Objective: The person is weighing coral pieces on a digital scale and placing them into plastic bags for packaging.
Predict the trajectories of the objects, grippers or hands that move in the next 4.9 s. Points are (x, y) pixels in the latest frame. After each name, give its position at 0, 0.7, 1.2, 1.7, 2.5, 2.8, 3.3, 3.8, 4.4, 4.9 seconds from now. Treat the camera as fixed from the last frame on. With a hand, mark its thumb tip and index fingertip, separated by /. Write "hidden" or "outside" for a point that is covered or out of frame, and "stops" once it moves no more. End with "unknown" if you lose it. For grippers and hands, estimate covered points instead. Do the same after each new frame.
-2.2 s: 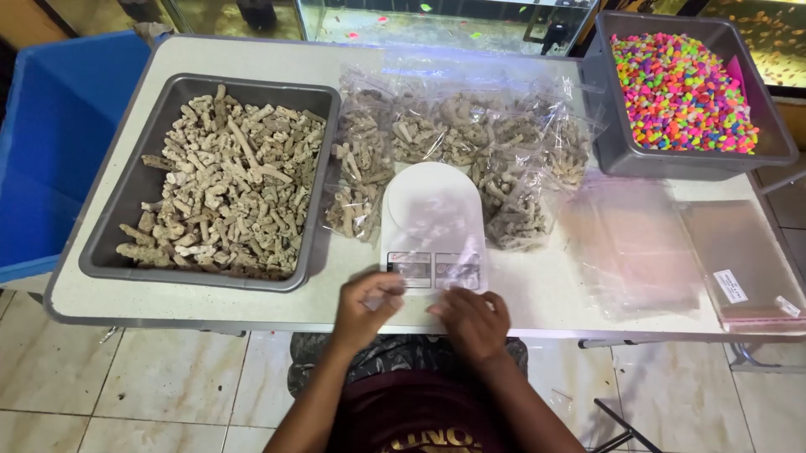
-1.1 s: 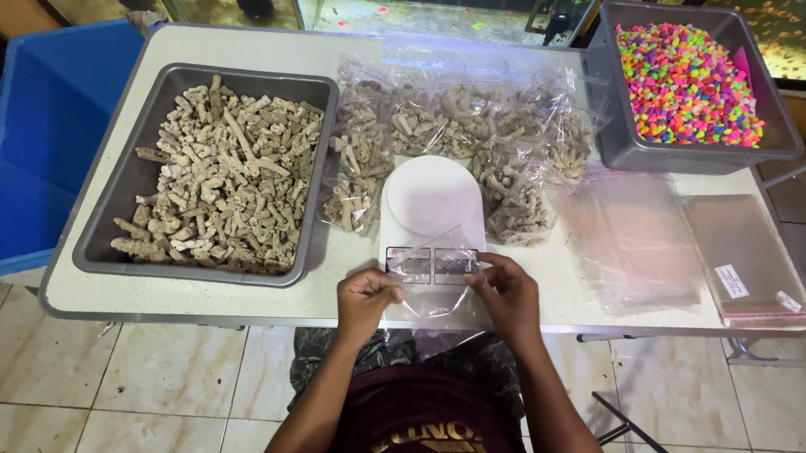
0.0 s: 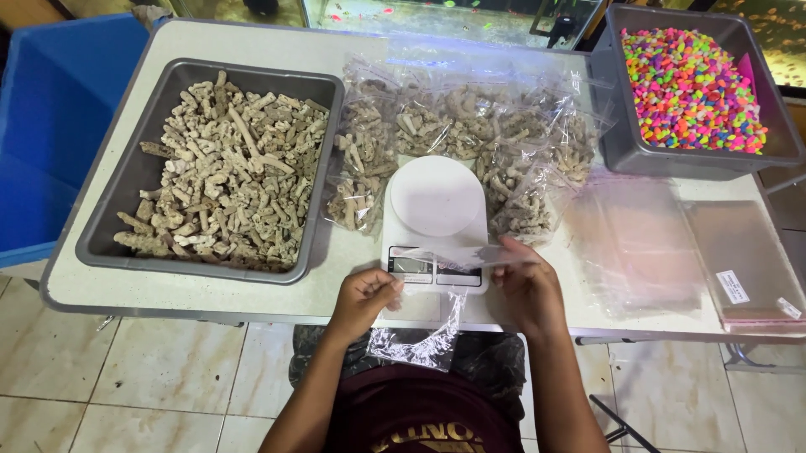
clear plastic bag: (418, 325) (427, 324) (424, 329) (427, 327) (429, 308) (427, 289) (423, 276) (422, 272) (412, 314) (420, 324)
clear plastic bag: (463, 258) (462, 283) (468, 277) (464, 283) (522, 247) (506, 280) (498, 307) (518, 294) (437, 307) (432, 321)
left hand: (401, 283)/(403, 290) (405, 283)/(405, 296) (411, 292)/(418, 301) (415, 292)/(417, 306) (400, 284)/(409, 277) (393, 274)/(398, 260) (377, 268)/(384, 258) (379, 267)/(368, 241) (398, 294)/(396, 279) (400, 291)/(406, 290)
right hand: (511, 269)/(503, 240) (443, 280)/(450, 262) (461, 271)/(461, 260) (460, 263)/(463, 254) (530, 250)/(534, 245) (514, 255)/(508, 244) (523, 277)/(519, 258) (546, 276)/(550, 264) (442, 286)/(440, 278) (455, 283)/(470, 255)

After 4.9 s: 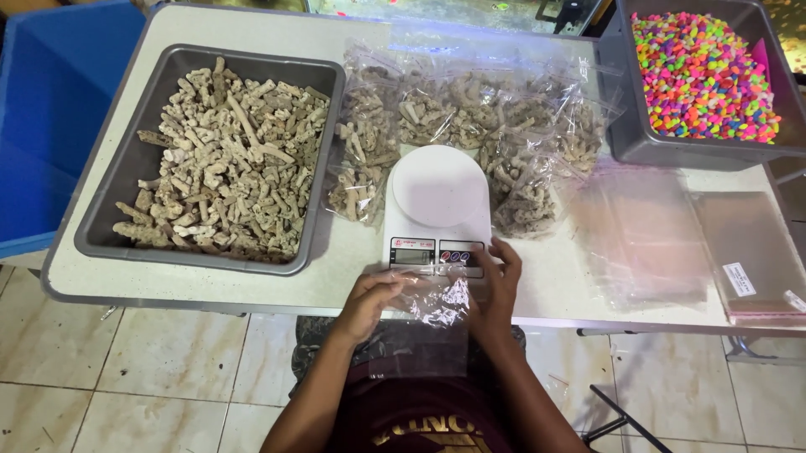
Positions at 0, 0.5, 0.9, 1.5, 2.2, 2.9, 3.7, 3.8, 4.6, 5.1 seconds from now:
clear plastic bag: (422, 317) (432, 289) (428, 272) (427, 274) (432, 281) (429, 297) (431, 290) (432, 288) (419, 291) (409, 282)
clear plastic bag: (435, 315) (455, 289) (610, 261) (626, 243) (636, 242) stops
left hand: (402, 285)/(409, 284) (394, 277)/(418, 275) (386, 270)/(409, 271) (391, 272)/(412, 272) (396, 268)/(416, 269) (423, 283)/(420, 282) (425, 281)/(421, 273) (423, 286)/(419, 276) (397, 261)/(399, 267) (431, 315)/(429, 310)
right hand: (457, 277)/(473, 248) (475, 272)/(491, 253) (655, 230)/(660, 209) (615, 194)/(634, 173) (516, 263)/(522, 250) (447, 295)/(450, 277) (437, 297)/(449, 268) (434, 297)/(445, 265) (433, 311)/(435, 310) (448, 294)/(429, 277)

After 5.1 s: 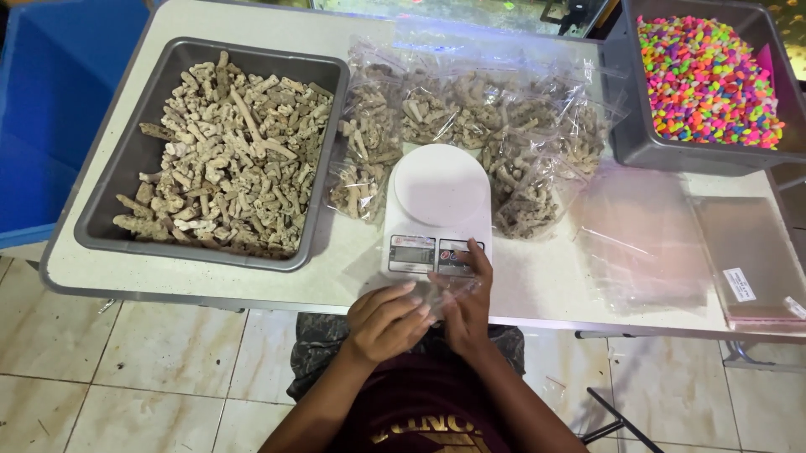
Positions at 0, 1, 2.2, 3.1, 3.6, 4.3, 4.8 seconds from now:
clear plastic bag: (409, 279) (410, 266) (434, 269) (429, 278) (427, 275) (434, 260) (433, 250)
left hand: (432, 313)/(429, 308) (452, 325)/(446, 315) (402, 286)/(396, 255) (386, 260)/(391, 263) (381, 259)/(383, 270) (378, 256)/(378, 275) (378, 258)/(379, 246)
right hand: (448, 292)/(429, 275) (417, 305)/(423, 273) (436, 287)/(435, 268) (435, 284)/(437, 262) (446, 282)/(459, 252) (444, 282)/(467, 249) (443, 281)/(456, 255)

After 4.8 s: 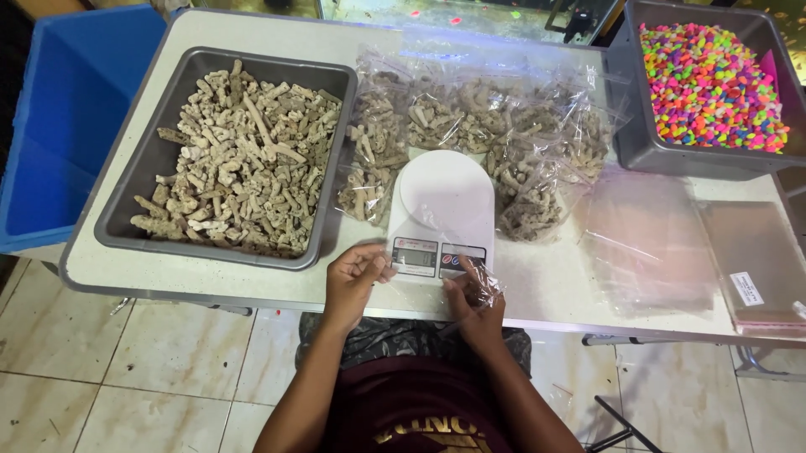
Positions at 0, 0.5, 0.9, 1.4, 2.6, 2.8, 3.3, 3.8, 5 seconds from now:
clear plastic bag: (438, 252) (437, 258) (432, 255) (440, 239) (446, 203) (446, 201) (449, 199) (444, 193) (445, 191)
left hand: (384, 259)/(385, 248) (426, 296)/(384, 243) (447, 306)/(444, 284) (430, 263)/(434, 257) (423, 203)/(424, 217) (427, 205)/(441, 214) (449, 219)/(462, 216) (289, 179)/(277, 159) (272, 149)/(255, 151)
right hand: (448, 282)/(461, 257) (452, 277)/(465, 253) (454, 285)/(487, 251) (451, 273)/(459, 269) (476, 212)/(474, 216) (475, 213)/(473, 211) stops

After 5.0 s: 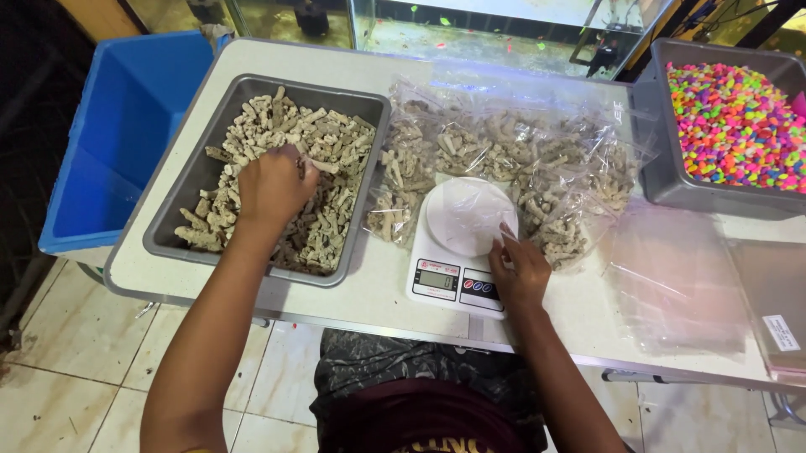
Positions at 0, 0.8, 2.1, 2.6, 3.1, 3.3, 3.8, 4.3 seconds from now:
long curved coral piece: (306, 160) (464, 270) (469, 213) (474, 214) (476, 217) (475, 221) stops
left hand: (310, 169)/(294, 171) (452, 272)/(457, 260) (488, 229)/(475, 222) (475, 227)/(471, 216) (467, 223)/(475, 213) (469, 223)/(480, 214) (470, 236)/(484, 226) (471, 254)/(478, 257)
right hand: (499, 240)/(500, 235) (499, 239)/(502, 234) (499, 244)/(504, 225) (506, 241)/(505, 225) (512, 242)/(503, 230) (517, 242)/(512, 232) (516, 244)/(503, 236) (513, 248)/(505, 249)

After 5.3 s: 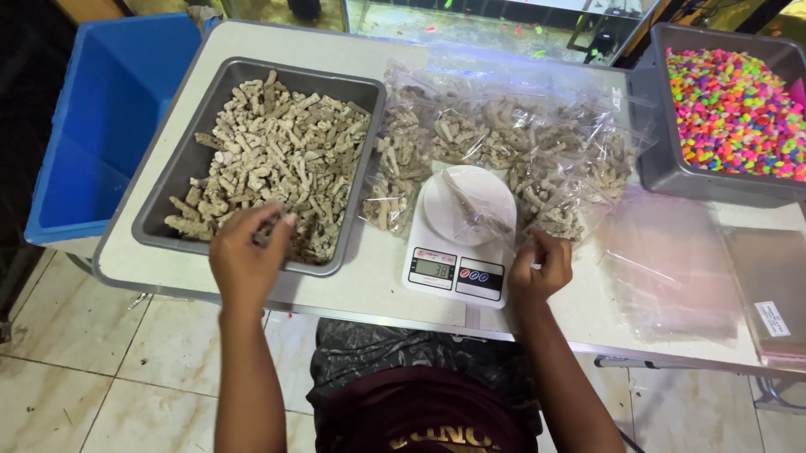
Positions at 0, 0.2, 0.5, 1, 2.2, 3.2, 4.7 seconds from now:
small coral piece: hidden hidden (298, 172) (320, 169) (452, 222) (441, 221) (441, 221)
left hand: (291, 221)/(282, 210) (266, 195)/(247, 171) (317, 194)/(298, 176) (327, 193)/(324, 178) (500, 262)/(455, 217) (433, 260)/(413, 220) (320, 209)/(312, 197)

